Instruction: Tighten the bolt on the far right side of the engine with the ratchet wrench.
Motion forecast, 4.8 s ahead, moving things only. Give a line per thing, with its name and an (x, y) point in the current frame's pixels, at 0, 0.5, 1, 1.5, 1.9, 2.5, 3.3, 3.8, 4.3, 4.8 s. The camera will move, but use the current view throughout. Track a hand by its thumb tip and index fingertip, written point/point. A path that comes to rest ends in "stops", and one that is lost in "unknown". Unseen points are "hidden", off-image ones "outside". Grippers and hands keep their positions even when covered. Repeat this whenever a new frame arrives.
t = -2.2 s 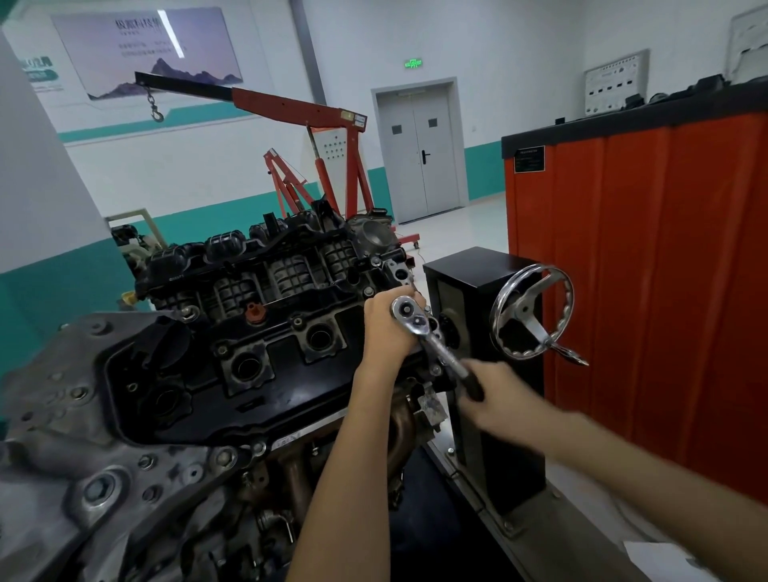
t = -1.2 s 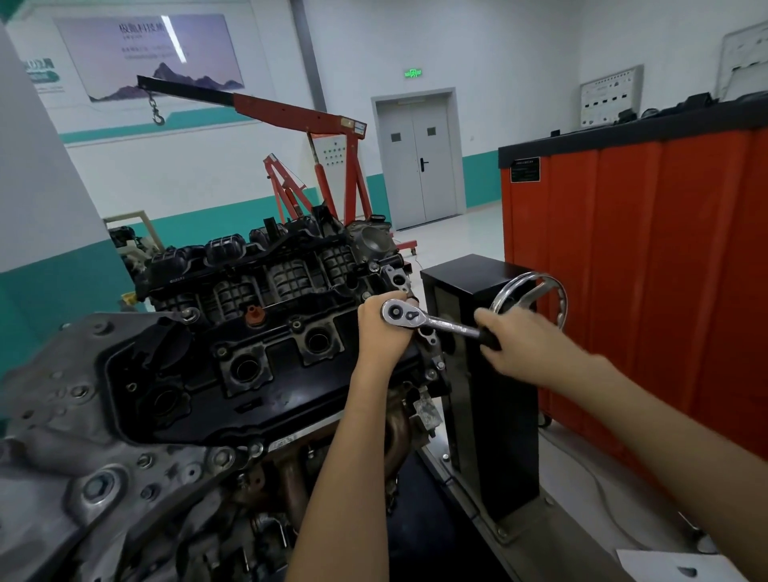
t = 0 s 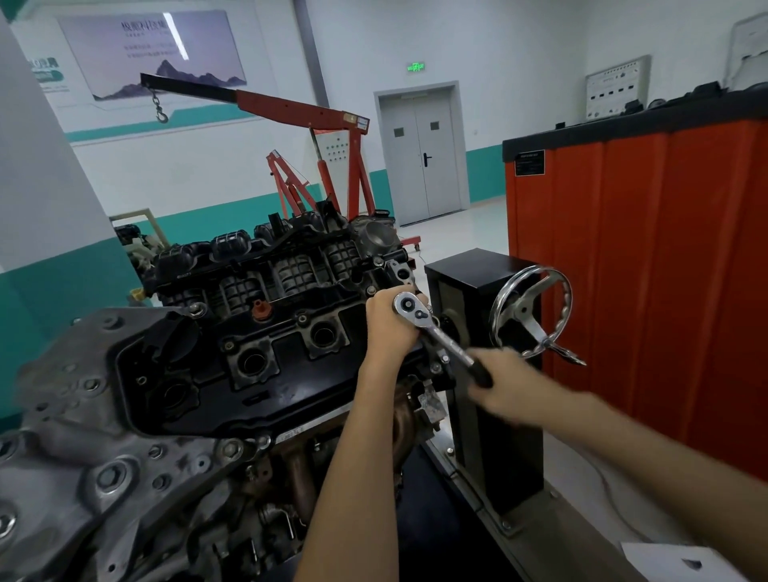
chrome ratchet wrench with black grip: (442, 338) (423, 352) (444, 313) (440, 337) (430, 350) (439, 333) (427, 338) (453, 310) (428, 352) (436, 351)
right hand: (467, 387)/(463, 383) (423, 418)/(423, 415) (487, 334)/(489, 330) (470, 389)/(473, 385) (430, 425)/(433, 419) (467, 377)/(473, 374) (444, 392)/(450, 392) (488, 316)/(498, 309) (434, 409)/(433, 407) (435, 407)/(434, 403)

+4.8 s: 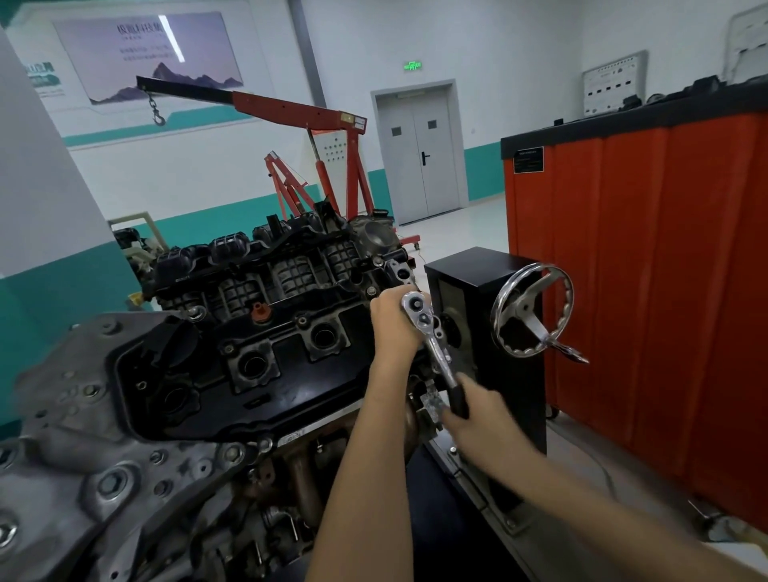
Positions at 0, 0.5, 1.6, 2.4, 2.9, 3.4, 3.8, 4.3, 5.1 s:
chrome ratchet wrench with black grip: (437, 352) (450, 313) (418, 346) (423, 341) (427, 337) (452, 309) (410, 358) (427, 335) (435, 352)
left hand: (417, 297)/(407, 313) (413, 304)/(404, 314) (409, 291)/(401, 305) (408, 294)/(398, 306) (406, 283)/(396, 310) (417, 288)/(406, 317) (410, 283)/(397, 307) (406, 280)/(397, 308) (418, 293)/(409, 313)
right hand: (437, 408)/(436, 404) (488, 324)/(491, 318) (415, 409)/(415, 410) (434, 398)/(439, 401) (452, 390)/(450, 386) (489, 318)/(493, 314) (403, 429)/(401, 415) (453, 389)/(458, 385) (438, 414)/(440, 412)

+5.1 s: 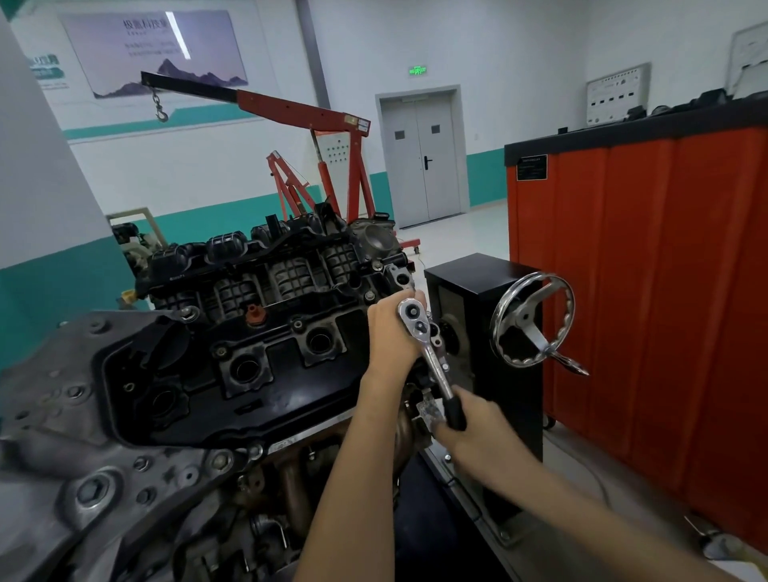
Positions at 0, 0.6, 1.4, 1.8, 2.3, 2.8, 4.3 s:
chrome ratchet wrench with black grip: (433, 361) (437, 341) (427, 355) (452, 319) (418, 363) (429, 348) (419, 362)
right hand: (434, 426)/(436, 423) (469, 385)/(468, 384) (438, 419)/(443, 417) (489, 340)/(494, 337) (414, 439)/(419, 438) (442, 398)/(456, 403) (408, 421)/(428, 435)

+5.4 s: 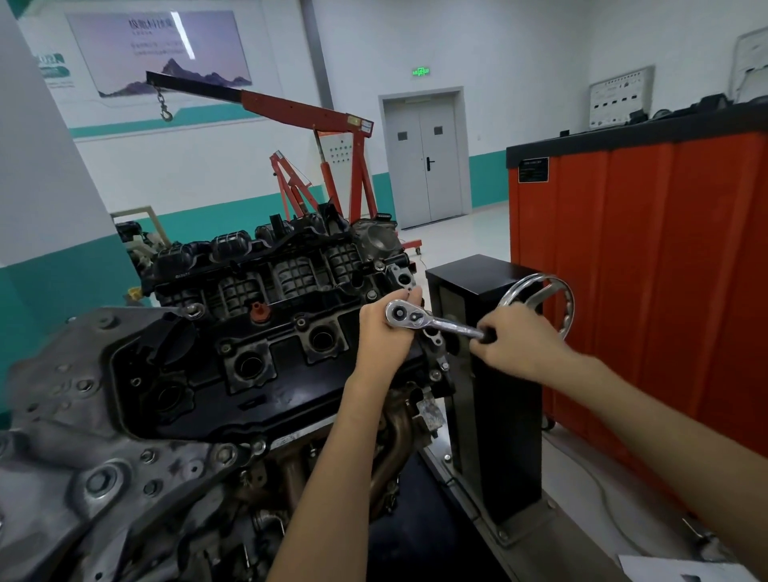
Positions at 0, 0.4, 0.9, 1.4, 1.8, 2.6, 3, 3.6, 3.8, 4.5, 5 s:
chrome ratchet wrench with black grip: (443, 325) (421, 358) (421, 360) (444, 326) (436, 343) (452, 323) (425, 358) (428, 344) (408, 359) (415, 363) (431, 331)
left hand: (419, 288)/(404, 322) (420, 293)/(400, 322) (418, 298)/(409, 318) (414, 295)/(401, 319) (421, 299)/(401, 321) (429, 302)/(406, 325) (423, 291)/(408, 321) (413, 293)/(398, 318) stops
right hand: (470, 341)/(481, 350) (415, 421)/(432, 435) (407, 425)/(417, 433) (472, 343)/(482, 349) (450, 389)/(462, 398) (480, 338)/(491, 340) (414, 419)/(423, 428) (444, 391)/(450, 395) (398, 417)/(402, 426) (410, 429)/(408, 423) (465, 351)/(464, 351)

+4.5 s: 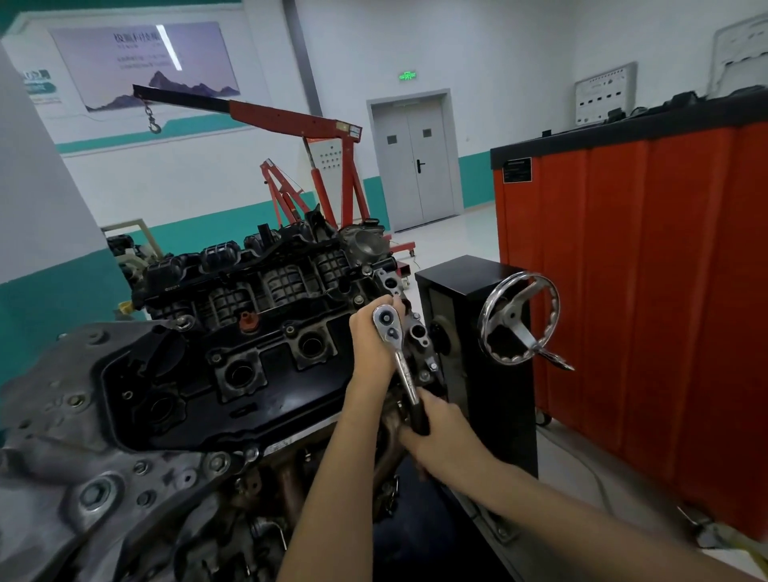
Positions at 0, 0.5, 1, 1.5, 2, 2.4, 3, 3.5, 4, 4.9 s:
chrome ratchet wrench with black grip: (402, 365) (417, 333) (429, 332) (388, 363) (414, 341) (420, 339) (417, 352) (410, 361) (432, 317) (416, 355)
right hand: (399, 429)/(396, 424) (450, 352)/(449, 351) (461, 361)/(459, 358) (382, 423)/(378, 422) (441, 384)/(436, 380) (453, 380)/(449, 376) (428, 407)/(430, 413) (405, 427)/(406, 424) (469, 325)/(474, 325) (418, 409)/(418, 408)

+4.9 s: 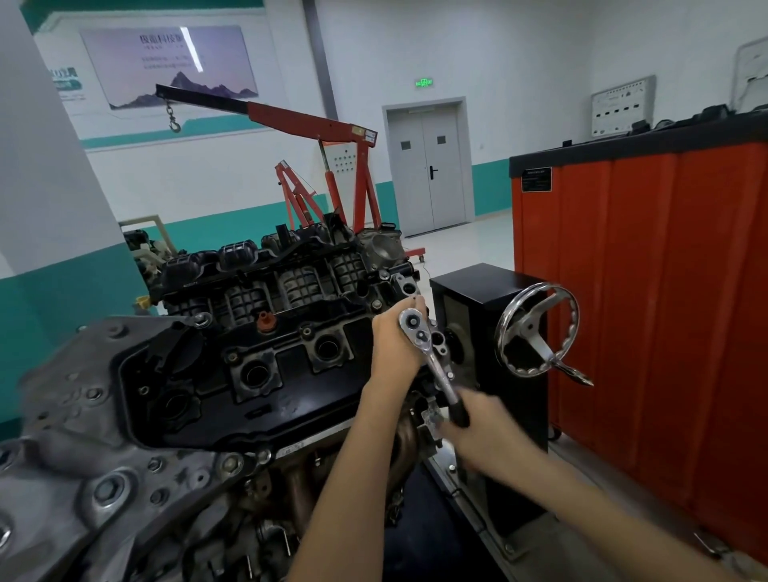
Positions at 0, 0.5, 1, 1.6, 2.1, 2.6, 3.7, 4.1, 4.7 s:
chrome ratchet wrench with black grip: (434, 364) (451, 327) (445, 357) (430, 365) (433, 338) (460, 326) (418, 369) (443, 327) (452, 333)
left hand: (418, 310)/(412, 328) (431, 303)/(407, 332) (433, 303)/(415, 330) (432, 300)/(419, 324) (406, 293)/(398, 320) (425, 317)/(416, 333) (423, 302)/(414, 326) (416, 304)/(406, 328) (427, 313)/(405, 332)
right hand: (435, 419)/(435, 418) (479, 337)/(493, 338) (452, 408)/(457, 417) (404, 428)/(413, 440) (459, 374)/(468, 380) (488, 337)/(499, 333) (404, 430)/(400, 431) (476, 338)/(483, 331) (484, 350)/(488, 344)

